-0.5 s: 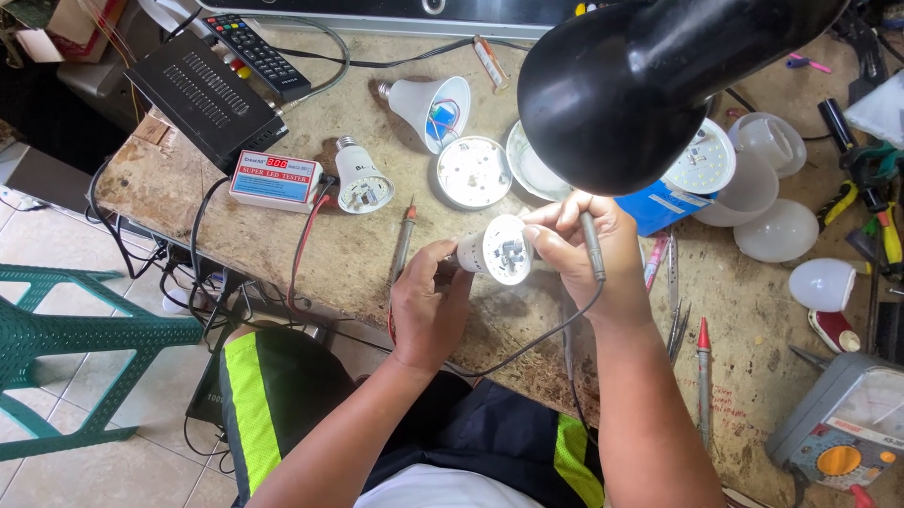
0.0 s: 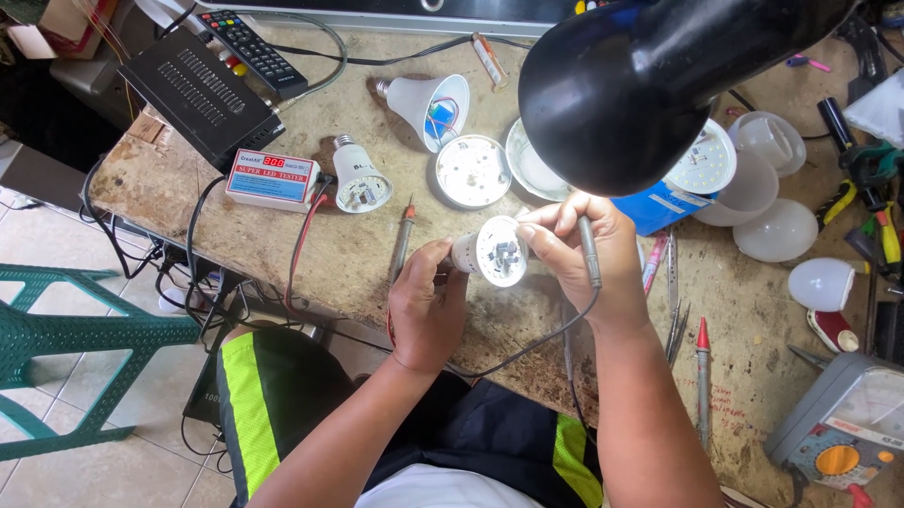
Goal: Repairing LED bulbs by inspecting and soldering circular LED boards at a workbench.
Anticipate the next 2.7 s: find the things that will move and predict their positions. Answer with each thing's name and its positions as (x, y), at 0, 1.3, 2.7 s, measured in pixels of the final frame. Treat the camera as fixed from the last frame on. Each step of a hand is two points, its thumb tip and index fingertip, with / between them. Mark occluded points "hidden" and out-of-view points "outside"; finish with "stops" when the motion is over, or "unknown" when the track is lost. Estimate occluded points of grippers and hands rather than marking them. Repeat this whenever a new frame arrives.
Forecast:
white LED bulb body: (483, 253) (498, 241) (505, 247)
grey test probe with black cable: (589, 251) (575, 255) (574, 225)
round white LED board: (503, 253) (525, 236) (561, 175)
left hand: (457, 264)/(450, 246) (458, 268)/(452, 239) (488, 285)/(477, 277)
right hand: (519, 231)/(559, 236) (516, 267)/(563, 235) (541, 203)/(580, 203)

